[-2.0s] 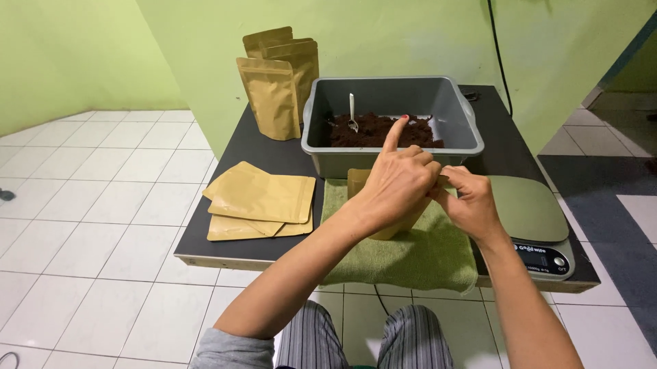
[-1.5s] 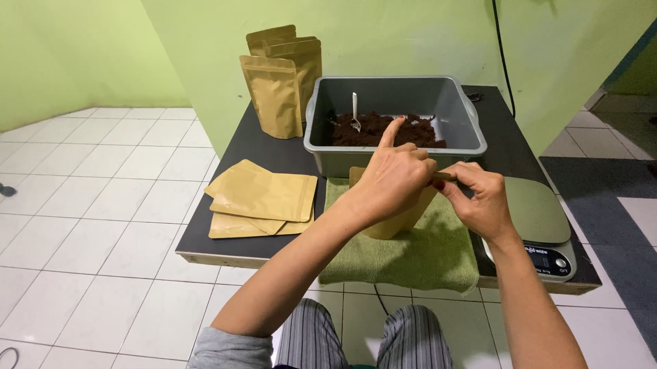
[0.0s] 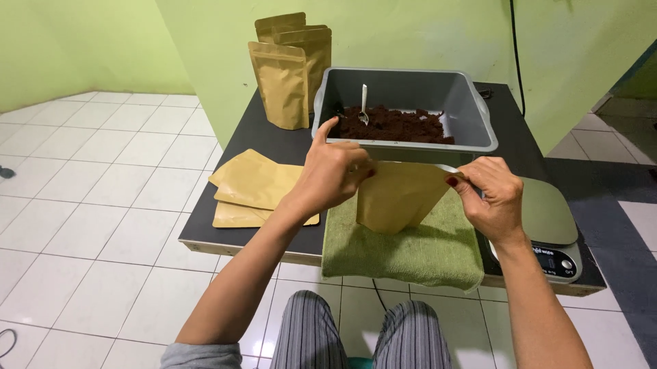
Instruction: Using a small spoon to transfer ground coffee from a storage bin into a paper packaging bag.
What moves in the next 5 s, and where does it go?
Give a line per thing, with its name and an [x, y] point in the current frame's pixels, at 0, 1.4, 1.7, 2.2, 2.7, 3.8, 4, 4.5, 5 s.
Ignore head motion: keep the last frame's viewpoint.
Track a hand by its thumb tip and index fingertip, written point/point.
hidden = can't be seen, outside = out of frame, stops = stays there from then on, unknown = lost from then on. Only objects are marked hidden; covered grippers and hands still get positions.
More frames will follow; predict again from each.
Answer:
filled kraft paper pouch: [400, 196] [402, 191] [402, 189] [403, 191] [402, 187] [277, 97] [287, 94] stops
left hand: [371, 168]/[366, 170] [373, 163]/[363, 168] [376, 181]/[373, 178] [387, 211]/[383, 198] [366, 206]/[363, 198] [248, 112]/[249, 109] [260, 108]/[259, 106] [261, 111]/[261, 111] [298, 180]/[293, 171]
right hand: [448, 174]/[449, 183] [433, 164]/[443, 179] [432, 175]/[431, 180] [413, 204]/[415, 194] [406, 223]/[413, 226] [412, 225]/[408, 220] stops

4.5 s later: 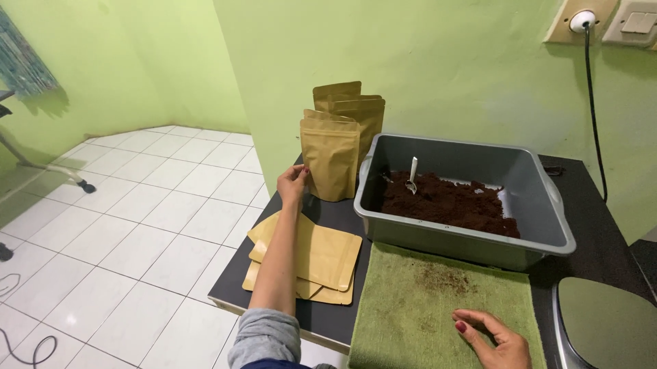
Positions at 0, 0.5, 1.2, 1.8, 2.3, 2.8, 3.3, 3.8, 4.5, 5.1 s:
kraft paper pouch: [318, 254] [318, 254] [300, 256] [305, 256] [324, 303] [343, 316] [346, 355] outside outside outside
left hand: [308, 168]/[308, 168] [335, 246]/[331, 236] [355, 267]/[336, 275] [340, 263]/[337, 276] [366, 345]/[367, 346] outside [337, 364]/[394, 327] [324, 345]/[368, 307] outside/[383, 314] [326, 354]/[373, 307]
right hand: [458, 325]/[452, 315] [456, 321]/[451, 314] [460, 323]/[456, 316] [463, 327]/[459, 316] [434, 340]/[434, 315] [403, 368]/[405, 333] outside outside outside unknown

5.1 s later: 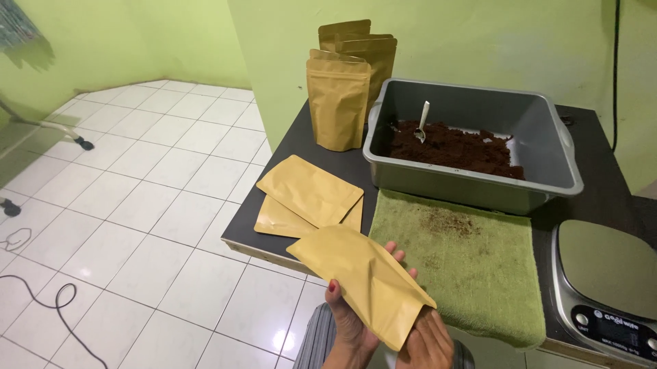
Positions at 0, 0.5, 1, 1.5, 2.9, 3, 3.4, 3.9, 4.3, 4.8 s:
kraft paper pouch: [363, 283] [348, 289] [362, 284] [370, 284] [391, 279] [391, 278] [410, 270] [401, 262] [385, 264] [362, 261]
left hand: [336, 284]/[380, 246] [296, 271]/[342, 232] [338, 292]/[376, 248] [325, 268]/[359, 231] [327, 226]/[327, 243] [327, 225]/[327, 242] [360, 258]/[377, 222] [374, 256]/[389, 234] [351, 262]/[391, 235] [323, 233]/[381, 228]

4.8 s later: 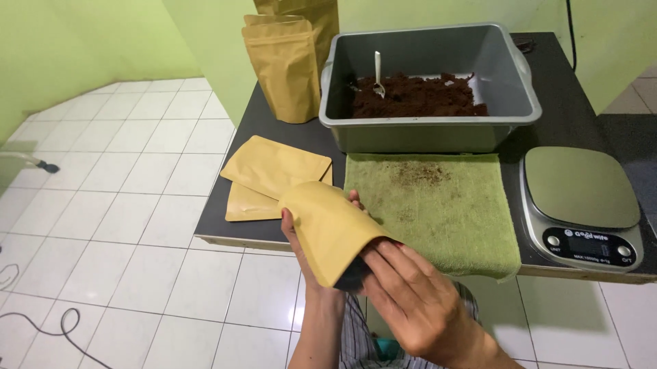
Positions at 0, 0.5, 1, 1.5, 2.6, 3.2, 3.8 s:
kraft paper pouch: [328, 230] [333, 237] [351, 221] [363, 229] [378, 176] [405, 164] [381, 171]
left hand: [288, 209]/[347, 193] [294, 204]/[336, 196] [304, 191]/[315, 191] [322, 190]/[319, 195] [413, 215]/[340, 171] [363, 224]/[365, 231] [417, 209]/[343, 163]
right hand: [363, 285]/[367, 274] [375, 299]/[376, 291] [388, 269]/[400, 262] [400, 287]/[412, 287] [390, 192]/[396, 188] [459, 129]/[462, 158] [403, 168]/[404, 177]

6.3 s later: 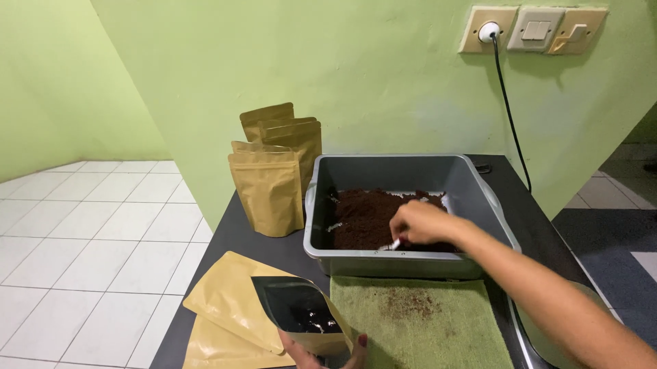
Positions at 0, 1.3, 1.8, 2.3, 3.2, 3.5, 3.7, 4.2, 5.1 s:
kraft paper pouch: [310, 323] [308, 320] [310, 321] [310, 320] [310, 307] [336, 282] [335, 290] [356, 318] [365, 327]
small white spoon: [393, 245] [418, 247] [394, 248] [396, 209] [453, 230] [413, 198] [388, 188] [393, 213] [381, 212]
left hand: [365, 336]/[278, 320] [365, 337]/[280, 315] [367, 335]/[282, 314] [368, 339]/[276, 315] [365, 347]/[274, 281] [379, 320]/[301, 253] [371, 321]/[293, 266] [395, 342]/[311, 291] [390, 362]/[326, 300]
right hand: [404, 237]/[395, 242] [423, 240]/[431, 246] [398, 247]/[405, 250] [406, 205]/[412, 208] [461, 214]/[454, 208] [436, 197]/[435, 199] [421, 190]/[401, 185] [416, 208]/[404, 208] [406, 207]/[387, 201]

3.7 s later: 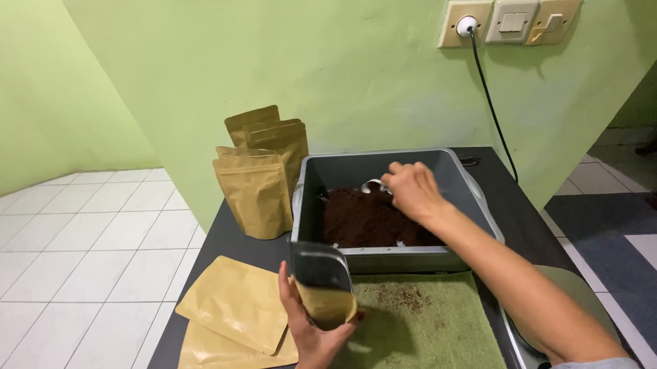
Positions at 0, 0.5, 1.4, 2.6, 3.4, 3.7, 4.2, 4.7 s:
kraft paper pouch: [323, 287] [343, 312] [350, 321] [353, 288] [364, 257] [367, 259] [360, 262] [349, 270]
small white spoon: [376, 184] [382, 208] [370, 208] [396, 191] [415, 191] [402, 209] [379, 231] [406, 177]
left hand: [359, 316]/[281, 266] [382, 335]/[297, 289] [376, 354]/[311, 296] [372, 319]/[307, 275] [380, 292]/[311, 248] [384, 292]/[314, 248] [376, 288]/[307, 252] [371, 294]/[300, 263]
right hand: [408, 185]/[388, 181] [405, 203]/[393, 203] [394, 202]/[376, 197] [413, 188]/[404, 191] [435, 183]/[428, 189] [420, 203]/[416, 208] [416, 219]/[401, 228] [433, 177]/[423, 177]

